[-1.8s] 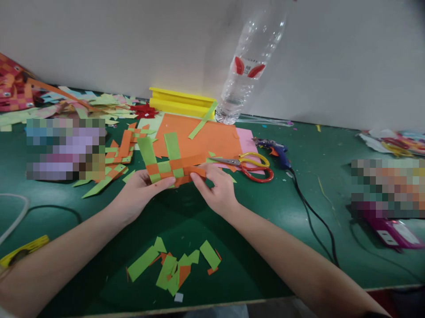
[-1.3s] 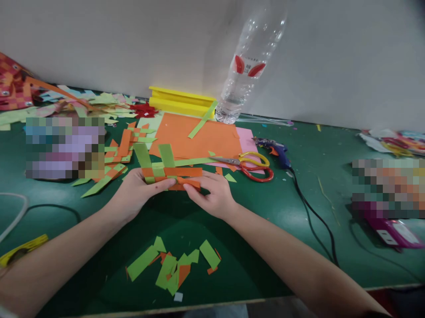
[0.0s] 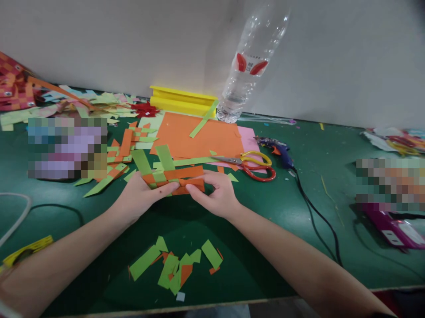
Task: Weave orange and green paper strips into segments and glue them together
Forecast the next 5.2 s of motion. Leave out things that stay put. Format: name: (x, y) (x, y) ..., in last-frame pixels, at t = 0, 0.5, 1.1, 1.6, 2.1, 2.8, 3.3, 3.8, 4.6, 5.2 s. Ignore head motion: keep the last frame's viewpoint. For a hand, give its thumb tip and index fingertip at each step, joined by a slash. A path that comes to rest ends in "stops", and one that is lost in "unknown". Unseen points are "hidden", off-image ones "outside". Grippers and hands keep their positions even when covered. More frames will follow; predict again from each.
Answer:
left hand: (177, 185)/(177, 169) (177, 181)/(176, 169) (179, 181)/(178, 170) (179, 181)/(178, 169) (178, 179)/(177, 168) (175, 176)/(176, 167) (177, 175)/(179, 169) unknown
right hand: (189, 186)/(192, 195) (186, 188)/(189, 194) (189, 183)/(181, 183) (189, 188)/(181, 185) (180, 197)/(178, 183) (185, 194)/(178, 185) (182, 198)/(172, 185) (185, 194)/(175, 182) (185, 185)/(187, 181) (185, 186)/(185, 186)

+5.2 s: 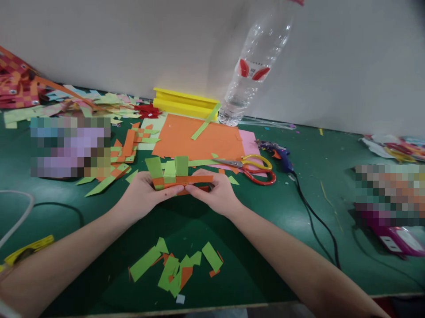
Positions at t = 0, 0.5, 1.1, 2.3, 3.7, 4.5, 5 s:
orange and green woven paper piece: (174, 179) (176, 178) (179, 174) (161, 164) (155, 164) (150, 159) (160, 163)
red and yellow handled scissors: (246, 167) (246, 167) (246, 167) (246, 167) (247, 162) (208, 178) (205, 177)
left hand: (184, 188)/(184, 180) (184, 186)/(182, 181) (177, 175)/(177, 165) (166, 165)/(170, 165) (159, 162)/(159, 164) (155, 159)/(152, 163) (170, 168)/(172, 158)
right hand: (187, 188)/(186, 188) (188, 188)/(189, 190) (190, 183)/(190, 184) (237, 164)/(239, 150) (258, 170)/(251, 157) (207, 189)/(214, 171) (208, 190)/(212, 171)

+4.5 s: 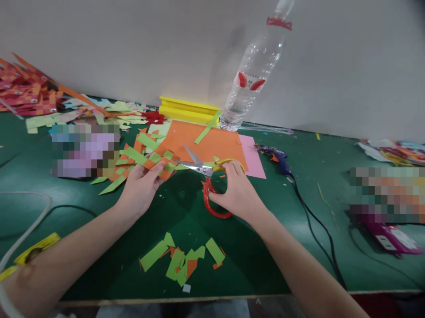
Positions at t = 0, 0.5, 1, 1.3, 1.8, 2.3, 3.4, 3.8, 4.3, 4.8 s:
orange and green woven paper piece: (159, 161) (168, 164) (169, 164) (169, 165) (171, 161) (168, 160) (163, 166) (166, 169) stops
red and yellow handled scissors: (211, 177) (209, 176) (209, 174) (209, 173) (215, 166) (242, 160) (208, 179) stops
left hand: (164, 161)/(161, 164) (177, 169)/(178, 160) unknown
right hand: (210, 188)/(216, 172) (211, 189)/(214, 173) (212, 188)/(214, 171) (213, 187)/(213, 172) (218, 180)/(218, 168) (235, 161)/(229, 162) (207, 192)/(212, 172) stops

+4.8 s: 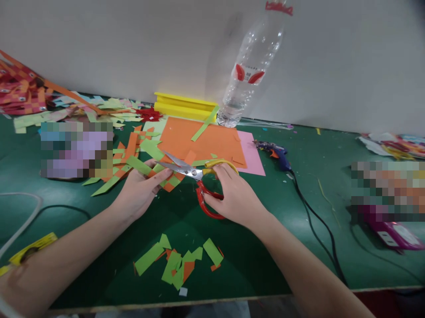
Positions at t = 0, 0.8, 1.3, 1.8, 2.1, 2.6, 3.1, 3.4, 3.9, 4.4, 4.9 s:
orange and green woven paper piece: (161, 168) (162, 164) (161, 165) (161, 168) (156, 178) (158, 187) (159, 186) (154, 184) (153, 186) (155, 193) (155, 191)
red and yellow handled scissors: (203, 178) (208, 168) (236, 161) (239, 162) (217, 169) (222, 174) (214, 176) (209, 184) (208, 186) (213, 187) (215, 185)
left hand: (171, 169)/(168, 166) (169, 166)/(159, 166) (170, 169)/(158, 165) (173, 175)/(166, 164) (172, 184)/(163, 177) (167, 186)/(163, 186) (168, 191)/(164, 186) (165, 189)/(160, 181) (161, 186)/(155, 178) (158, 192)/(154, 190) (162, 191)/(157, 188)
right hand: (206, 192)/(207, 171) (212, 184)/(211, 168) (226, 168)/(227, 154) (233, 161)/(223, 156) (216, 184)/(218, 159) (215, 186)/(213, 165) (215, 197)/(214, 167) (215, 202)/(211, 173) (216, 202)/(211, 176) (223, 200)/(216, 179) (225, 198)/(216, 177)

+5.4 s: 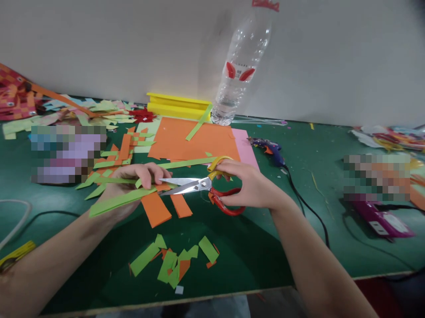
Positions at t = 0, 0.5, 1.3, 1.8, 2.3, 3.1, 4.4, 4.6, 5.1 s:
orange and green woven paper piece: (146, 192) (147, 191) (147, 188) (146, 187) (146, 188) (145, 185) (163, 167) (167, 168) (171, 172)
red and yellow handled scissors: (209, 185) (209, 184) (207, 182) (207, 181) (207, 181) (208, 179) (233, 150) stops
left hand: (152, 193)/(147, 190) (153, 193)/(148, 190) (158, 194)/(151, 186) (156, 191)/(150, 186) (159, 189)/(151, 185) (156, 191)/(150, 183) (166, 173)/(162, 163) (167, 173)/(164, 167) (165, 169)/(157, 168)
right hand: (219, 196)/(211, 178) (219, 196)/(209, 176) (217, 193)/(210, 176) (216, 191)/(212, 176) (216, 191)/(210, 176) (217, 188)/(212, 174) (234, 158)/(238, 149) stops

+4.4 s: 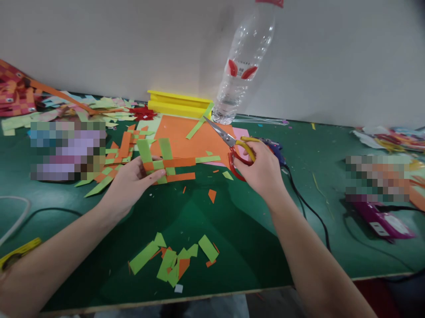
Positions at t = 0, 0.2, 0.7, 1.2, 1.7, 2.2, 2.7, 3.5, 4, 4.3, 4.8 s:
orange and green woven paper piece: (163, 165) (167, 166) (171, 170) (175, 171) (166, 168) (163, 168) (167, 170) (162, 168) (161, 180) stops
red and yellow handled scissors: (234, 148) (234, 148) (234, 147) (235, 146) (235, 145) (235, 146) (231, 150) (222, 165) (208, 178) (205, 182) (206, 183)
left hand: (166, 171)/(162, 161) (167, 171)/(164, 166) (165, 167)/(157, 166) (168, 174)/(161, 175) (159, 166)/(157, 166) (162, 168)/(154, 163) (164, 166)/(160, 165) (156, 175)/(158, 172) (158, 175)/(158, 185) (160, 177)/(157, 180) (155, 178)/(154, 174)
right hand: (235, 157)/(239, 148) (235, 157)/(239, 150) (236, 157)/(240, 150) (237, 157)/(241, 149) (236, 158)/(240, 152) (234, 159)/(237, 152) (230, 162)/(238, 147) (222, 182)/(220, 155) (215, 193)/(209, 170) (213, 196)/(206, 173) (216, 197)/(207, 175)

